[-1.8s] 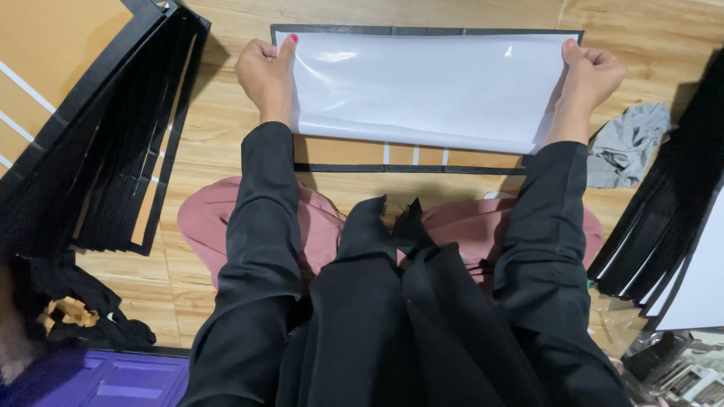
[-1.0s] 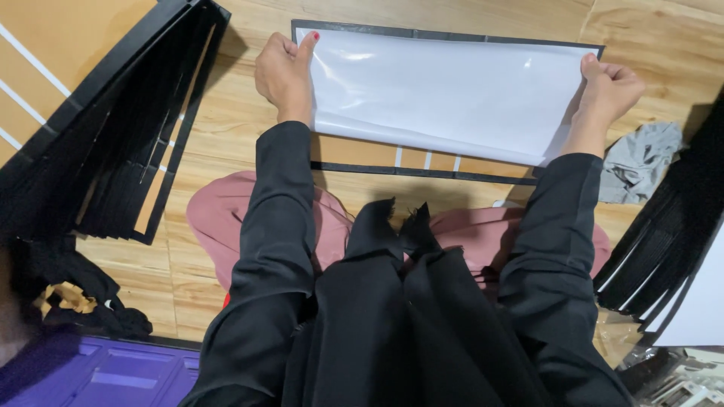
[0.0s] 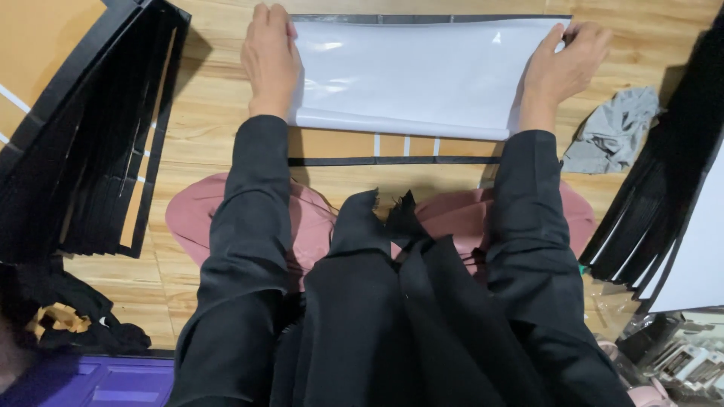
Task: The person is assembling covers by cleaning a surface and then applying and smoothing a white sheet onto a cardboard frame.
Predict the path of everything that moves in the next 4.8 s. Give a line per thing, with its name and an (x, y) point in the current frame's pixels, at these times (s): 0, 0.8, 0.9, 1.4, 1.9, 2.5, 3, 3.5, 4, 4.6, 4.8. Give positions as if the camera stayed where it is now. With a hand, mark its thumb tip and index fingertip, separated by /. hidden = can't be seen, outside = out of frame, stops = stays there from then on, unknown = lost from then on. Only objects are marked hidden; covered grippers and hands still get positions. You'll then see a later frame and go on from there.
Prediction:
glossy white sheet: (413, 76) (422, 76) (423, 77) (412, 73) (408, 85) (405, 106) (401, 111) (400, 112) (401, 104) (424, 69) (422, 76)
left hand: (277, 37)/(285, 32) (272, 41)/(281, 31) (273, 40)/(282, 30) (392, 84)/(399, 31) (359, 139)/(366, 56) (342, 162)/(350, 73) (307, 175)/(312, 82) (307, 186)/(302, 80) (376, 106)/(355, 60) (332, 54)/(302, 16) (291, 55)/(257, 25)
right hand: (566, 24)/(568, 42) (564, 37)/(576, 33) (582, 35)/(586, 30) (425, 58)/(441, 19) (422, 98)/(445, 49) (447, 164)/(477, 121) (471, 167)/(505, 154) (539, 157)/(544, 148) (455, 83)/(500, 53) (541, 40)/(588, 17) (552, 44)/(595, 18)

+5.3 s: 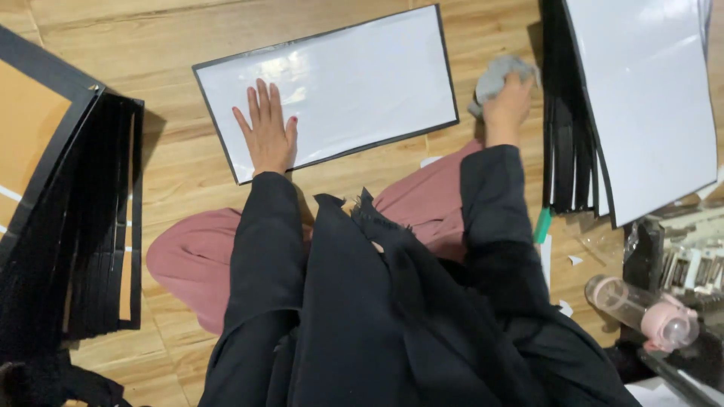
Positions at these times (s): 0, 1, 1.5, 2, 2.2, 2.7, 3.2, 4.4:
glossy white sheet: (330, 94) (322, 90) (316, 85) (316, 78) (317, 85) (327, 87) (321, 95) (310, 90)
grey cloth: (501, 83) (321, 48) (386, 4) (225, 59) (373, 17) (270, 110) (410, 81) (225, 69)
left hand: (294, 115)/(271, 85) (268, 116)/(240, 87) (268, 113)/(225, 89) (273, 118)/(219, 89) (273, 118)/(219, 90) (259, 114)/(219, 87) (221, 103)/(210, 82) (191, 87)/(183, 72)
right hand: (493, 95)/(503, 76) (317, 76)/(317, 42) (389, 23)/outside (246, 86)/(229, 71) (378, 39)/(372, 14) (277, 158)/(266, 130) (390, 103)/(400, 84) (232, 94)/(223, 66)

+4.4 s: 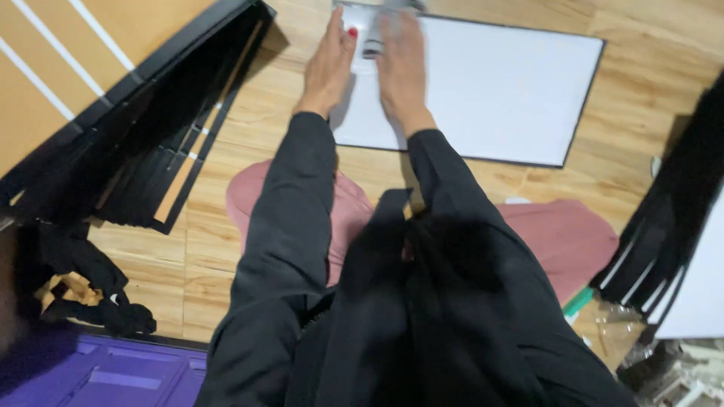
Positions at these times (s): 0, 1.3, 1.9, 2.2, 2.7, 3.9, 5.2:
glossy white sheet: (460, 87) (510, 108) (495, 107) (495, 110) (477, 105) (433, 95) (438, 89)
black-edged cardboard cover: (460, 87) (510, 108) (495, 107) (495, 110) (477, 105) (433, 95) (438, 89)
grey cloth: (387, 25) (443, 66) (454, 92) (412, 81) (550, 112) (486, 130) (410, 91)
left hand: (351, 31)/(341, 6) (365, 39)/(347, 19) (377, 80)/(392, 33) (368, 68)/(392, 27) (361, 56)/(366, 29) (405, 123)/(382, 62) (397, 145)/(377, 62)
right hand: (377, 53)/(384, 19) (435, 96)/(438, 67) (462, 123)/(453, 97) (416, 110)/(409, 89) (522, 126)/(535, 112) (473, 136)/(478, 129) (394, 117)/(397, 83)

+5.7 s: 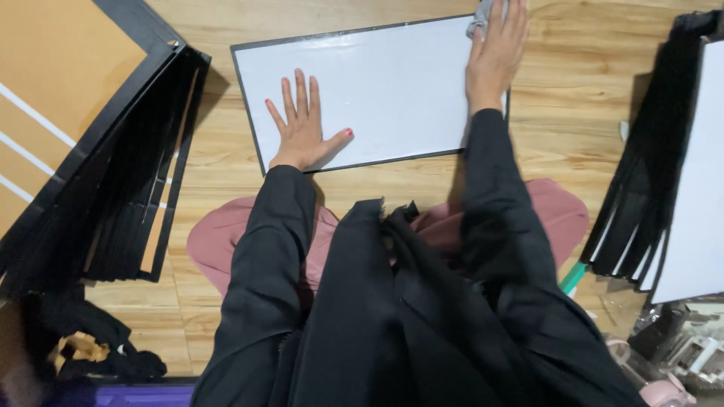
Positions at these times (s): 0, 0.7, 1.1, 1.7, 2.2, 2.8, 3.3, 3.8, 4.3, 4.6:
glossy white sheet: (376, 95) (372, 88) (373, 95) (370, 98) (366, 86) (396, 100) (394, 99) (388, 110) (395, 101) (394, 101)
black-edged cardboard cover: (376, 95) (372, 88) (373, 95) (370, 98) (366, 86) (396, 100) (394, 99) (388, 110) (395, 101) (394, 101)
grey cloth: (483, 19) (493, 78) (351, 141) (465, 82) (316, 47) (286, 146) (377, 120) (313, 164) (437, 89) (299, 155)
left hand: (354, 132)/(312, 78) (343, 110)/(313, 74) (344, 87)/(313, 71) (424, 88)/(400, 57) (463, 78)/(407, 74) (459, 91)/(413, 59) (267, 117)/(288, 89) (268, 118)/(287, 92) (281, 112)/(290, 71) (281, 119)/(291, 71)
right hand: (483, 28)/outside (468, 100)/(493, 69) (329, 161)/(326, 139) (448, 110)/(461, 85) (296, 70)/(294, 33) (281, 171)/(258, 157) (363, 128)/(361, 114) (286, 164)/(282, 166) (415, 113)/(425, 91) (301, 189)/(293, 168)

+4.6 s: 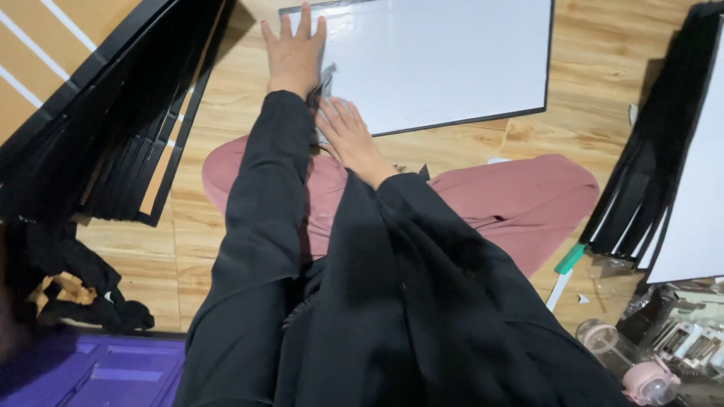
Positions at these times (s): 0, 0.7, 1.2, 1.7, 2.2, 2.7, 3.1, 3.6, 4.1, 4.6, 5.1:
grey cloth: (324, 104) (383, 56) (394, 96) (406, 93) (419, 65) (447, 16) (497, 119) (362, 37) (448, 117) (583, 139) (612, 121)
black-edged cardboard cover: (40, 43) (40, 43) (40, 43) (40, 43) (40, 43) (40, 43) (40, 43) (40, 43) (40, 43) outside (205, 53)
left hand: (307, 69)/(323, 20) (314, 80)/(319, 20) (310, 74)/(319, 14) (309, 69)/(318, 11) (309, 70)/(316, 13) (309, 73)/(318, 5) (305, 86)/(307, 8) (311, 91)/(284, 36) (310, 87)/(282, 24) (168, 23)/outside (306, 55)/(323, 22)
right hand: (322, 141)/(316, 117) (370, 86)/(378, 51) (382, 124)/(388, 91) (394, 114)/(399, 80) (410, 93)/(417, 57) (435, 49)/(445, 9) (499, 115)/(509, 79) (329, 41)/outside (444, 112)/(450, 74) (627, 108)/(646, 127) (661, 126)/(670, 110)

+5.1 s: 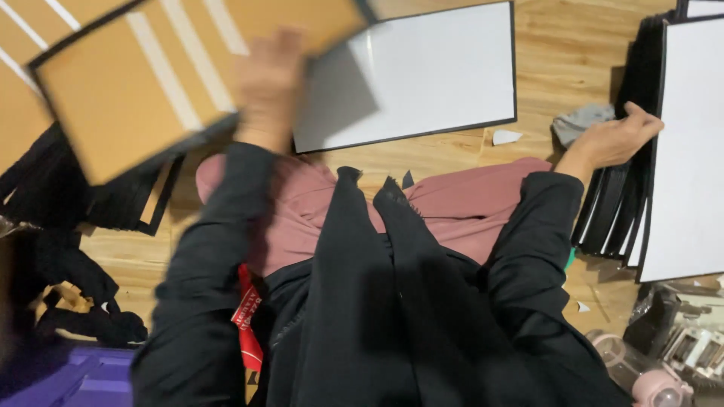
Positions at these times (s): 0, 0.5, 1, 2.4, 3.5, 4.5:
grey cloth: (581, 122) (572, 116) (569, 114) (559, 100) (604, 135) (581, 79)
black-edged cardboard cover: (198, 57) (366, 84) (395, 78) (392, 76) stops
left hand: (290, 65)/(302, 35) (315, 99)/(271, 57) (311, 103)/(272, 93) (284, 74)/(271, 62) (475, 65)/(535, 45) (294, 31)/(336, 17)
right hand: (626, 124)/(632, 107) (579, 102)/(586, 95) (498, 101)/(521, 86) (516, 105)/(532, 92) (647, 146)/(659, 117) outside

